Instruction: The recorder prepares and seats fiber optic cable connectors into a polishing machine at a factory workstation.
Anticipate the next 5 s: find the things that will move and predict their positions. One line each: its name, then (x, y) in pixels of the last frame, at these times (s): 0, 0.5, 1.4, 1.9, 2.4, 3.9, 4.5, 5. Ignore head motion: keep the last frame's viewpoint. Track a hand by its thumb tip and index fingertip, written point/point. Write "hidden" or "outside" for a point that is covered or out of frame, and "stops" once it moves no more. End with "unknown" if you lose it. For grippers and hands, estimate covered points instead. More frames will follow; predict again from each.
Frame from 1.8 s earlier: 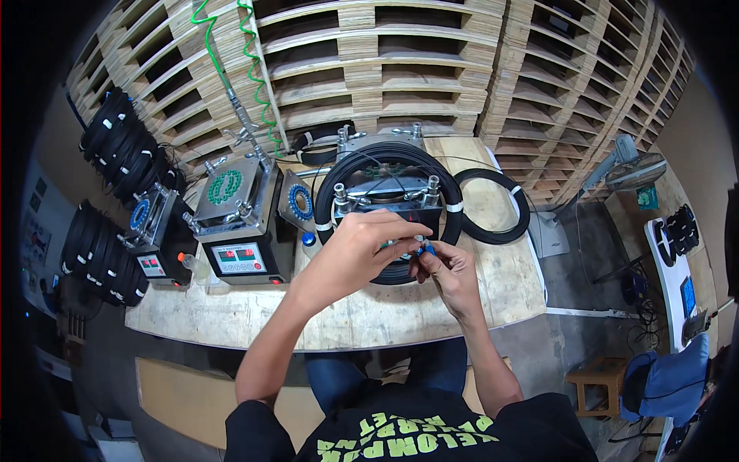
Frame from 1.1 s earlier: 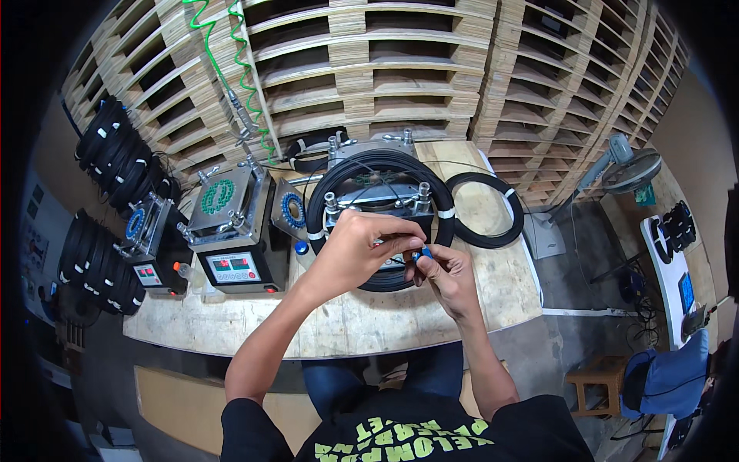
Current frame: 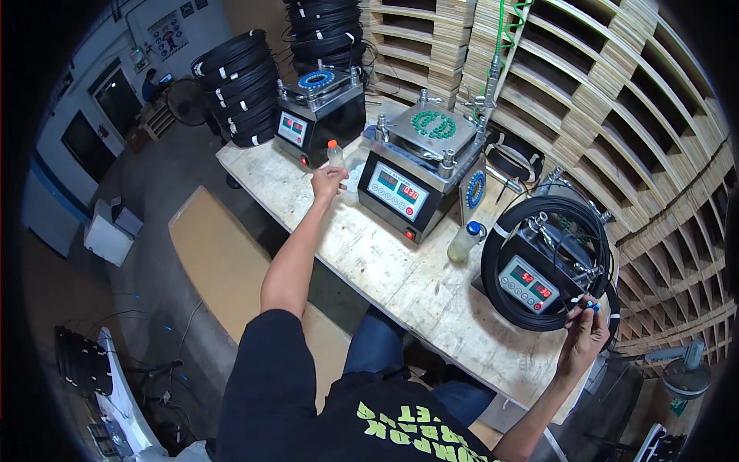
blue fiber connector on black cable: (592, 306) (610, 288) (673, 256) (667, 233) (630, 250) (616, 213) (602, 209) (595, 210)
blue fiber connector on black cable: hidden hidden (529, 83) (575, 95) hidden (556, 160) (570, 190) (571, 190)
left hand: (348, 168)/(347, 168) (331, 163)/(330, 152) (539, 132)/(547, 139) (589, 145)/(588, 149) (560, 181)/(569, 178) (569, 147)/(569, 146) (576, 189)/(578, 188) (576, 195)/(581, 193)
right hand: (593, 306)/(586, 295) (602, 288)/(599, 278) (672, 258)/(669, 240) (663, 236)/(659, 233) (626, 259)/(632, 244) (617, 215)/(622, 212) (599, 212)/(599, 208) (592, 213)/(590, 215)

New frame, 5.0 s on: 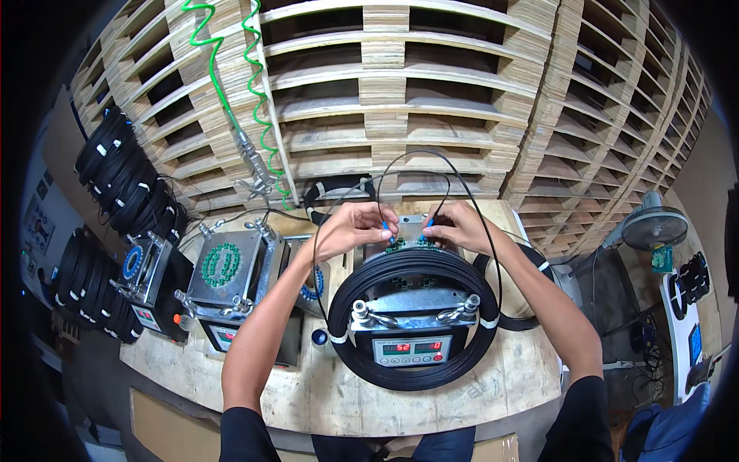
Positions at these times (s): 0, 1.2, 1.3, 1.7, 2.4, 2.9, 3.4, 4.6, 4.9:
blue fiber connector on black cable: (387, 229) (399, 230) stops
metal clamp lever: hidden hidden hidden hidden (435, 210) (448, 213) stops
left hand: (393, 234)/(400, 223) (404, 235)/(406, 227) (403, 235)/(404, 228) (403, 243)/(402, 235) (390, 225)/(395, 218) (386, 228)/(394, 223) (391, 227)/(397, 214) (392, 222)/(396, 203) (390, 222)/(395, 206)
right hand: (427, 232)/(429, 232) (426, 247)/(427, 239) (427, 244)/(430, 239) (426, 244)/(426, 237) (423, 215)/(429, 208) (445, 196)/(452, 203) (457, 194)/(450, 193) (455, 194)/(454, 192) (466, 201)/(458, 189)

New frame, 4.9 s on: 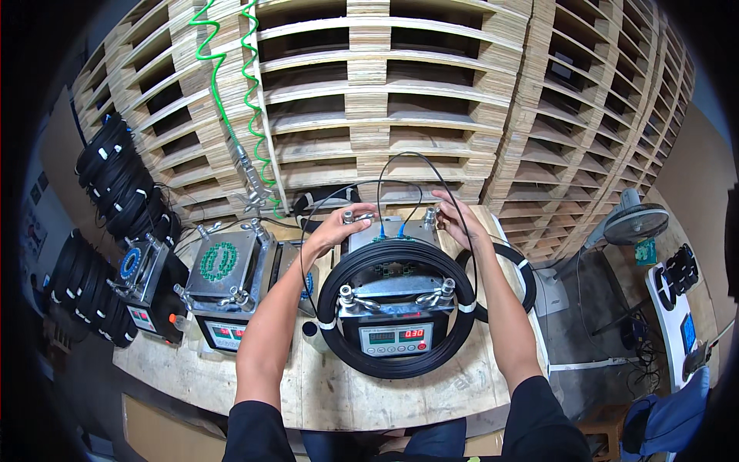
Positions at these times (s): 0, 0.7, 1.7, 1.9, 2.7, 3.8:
left hand: (374, 221)/(379, 208) (334, 198)/(344, 188) (341, 206)/(351, 214) (332, 208)/(348, 207) (294, 232)/(296, 225) (342, 308)/(334, 300)
right hand: (443, 201)/(436, 192) (426, 227)/(445, 191) (430, 223)/(446, 197) (430, 223)/(446, 197) (456, 217)/(467, 198) (466, 289)/(468, 274)

